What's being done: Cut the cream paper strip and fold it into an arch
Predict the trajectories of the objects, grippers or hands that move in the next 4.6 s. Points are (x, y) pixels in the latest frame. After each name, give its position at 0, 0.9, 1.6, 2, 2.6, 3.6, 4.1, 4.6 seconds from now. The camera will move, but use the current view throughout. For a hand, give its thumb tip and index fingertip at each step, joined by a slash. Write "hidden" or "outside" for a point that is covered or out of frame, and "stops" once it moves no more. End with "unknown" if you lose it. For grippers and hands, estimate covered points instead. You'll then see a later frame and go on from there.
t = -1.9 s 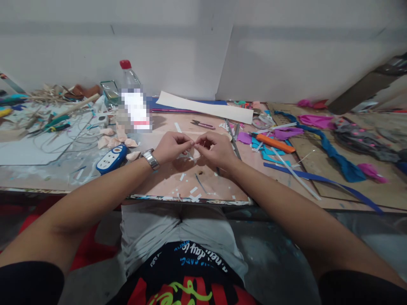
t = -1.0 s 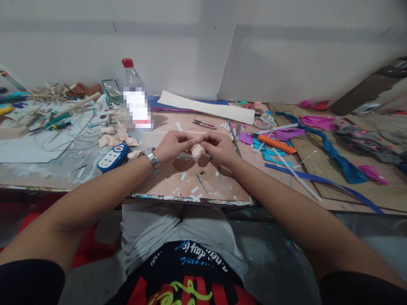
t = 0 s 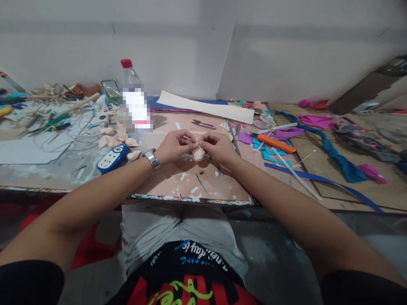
small folded cream paper piece: (198, 153) (200, 152) (194, 144) (192, 145) (190, 142) (190, 138) stops
left hand: (203, 147)/(194, 143) (201, 149)/(195, 145) (202, 147)/(195, 151) (201, 150)/(193, 153) (202, 150)/(197, 137) (200, 145)/(195, 136) stops
right hand: (197, 142)/(199, 145) (197, 141)/(198, 144) (196, 142)/(198, 140) (195, 145)/(193, 142) (198, 140)/(195, 139) stops

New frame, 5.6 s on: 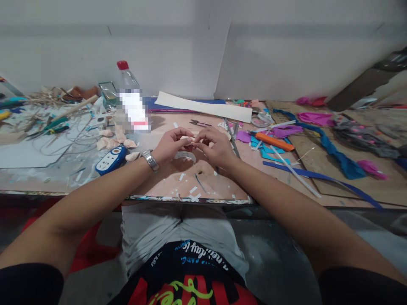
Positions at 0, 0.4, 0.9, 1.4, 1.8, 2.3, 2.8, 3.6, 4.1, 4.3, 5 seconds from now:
small folded cream paper piece: (186, 139) (185, 137) (186, 139) (188, 140) (186, 139) (186, 140) (186, 142) (191, 137) (193, 133) (193, 133) (201, 137)
left hand: (195, 140)/(192, 136) (194, 138)/(189, 133) (195, 140)/(191, 136) (195, 141)/(192, 138) (197, 140)/(193, 137) (197, 144)/(192, 138) (196, 151)/(194, 138) (198, 145)/(195, 140) (197, 142)/(194, 142) (197, 140)/(192, 140) (196, 138)/(192, 136)
right hand: (192, 143)/(195, 144) (192, 144)/(190, 141) (194, 143)/(191, 143) (194, 143)/(192, 144) (193, 142)/(192, 143) (191, 142)/(194, 142) (193, 144)/(191, 143) (196, 140)/(196, 141) (193, 142)/(196, 143) (192, 143)/(196, 140) (193, 141)/(195, 134)

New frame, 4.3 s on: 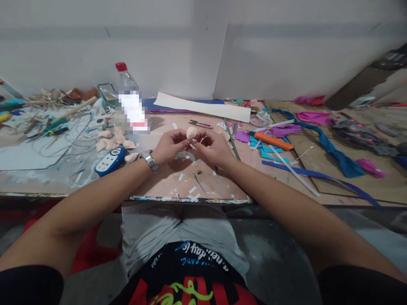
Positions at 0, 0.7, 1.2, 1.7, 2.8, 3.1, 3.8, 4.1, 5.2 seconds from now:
small folded cream paper piece: (191, 133) (200, 138) (200, 137) (200, 138) (201, 138) (202, 137) (199, 131) (198, 130) (200, 143)
left hand: (196, 141)/(191, 141) (195, 138)/(191, 136) (195, 138)/(190, 136) (195, 142)/(191, 138) (195, 142)/(191, 144) (196, 144)/(192, 147) (195, 139)/(191, 146) (195, 139)/(191, 146) (192, 141)/(188, 151)
right hand: (191, 143)/(195, 140) (192, 141)/(194, 134) (191, 142)/(194, 134) (191, 142)/(195, 137) (192, 144)/(194, 130) (193, 144)/(195, 136) (195, 141)/(200, 125) (196, 141)/(195, 136) (191, 147)/(192, 141)

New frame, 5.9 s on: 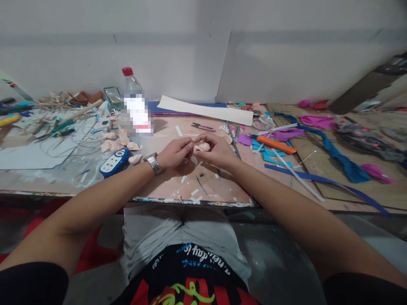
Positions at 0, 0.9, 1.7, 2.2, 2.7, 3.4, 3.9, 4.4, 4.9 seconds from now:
small folded cream paper piece: (202, 147) (203, 145) (202, 145) (202, 147) (198, 155) (198, 156) (197, 153) (203, 143) (206, 143)

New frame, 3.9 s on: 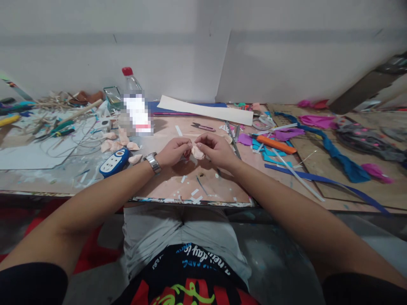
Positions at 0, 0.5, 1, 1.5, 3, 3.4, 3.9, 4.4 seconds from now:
small folded cream paper piece: (197, 152) (203, 143) stops
left hand: (194, 145)/(188, 155) (196, 143)/(194, 152) (197, 144)/(192, 153) (198, 143)/(191, 154) (198, 146)/(195, 152) (198, 147)/(198, 151) (197, 146)/(193, 153) (198, 146)/(192, 153)
right hand: (196, 145)/(196, 144) (193, 145)/(197, 141) (195, 146)/(198, 142) (194, 147)/(199, 141) (195, 146)/(197, 137) stops

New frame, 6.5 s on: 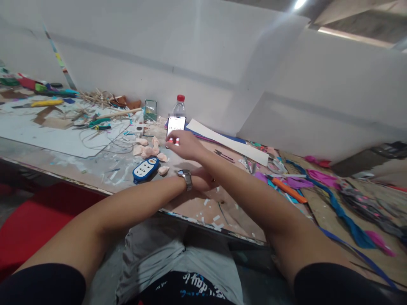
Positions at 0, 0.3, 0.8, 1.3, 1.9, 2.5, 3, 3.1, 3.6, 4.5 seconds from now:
long cream paper strip: (227, 141) (227, 141) (227, 141) (227, 142) (231, 151) (213, 177) (214, 182) (214, 182) (215, 185) (216, 178)
right hand: (166, 144)/(167, 144) (220, 147)/(221, 151) (231, 148)/(231, 148) (226, 153)/(227, 153) (243, 146)/(239, 144) (225, 171)/(223, 162) (223, 172)/(221, 167) (223, 173)/(220, 171) (223, 174)/(224, 180) (228, 173)/(226, 179)

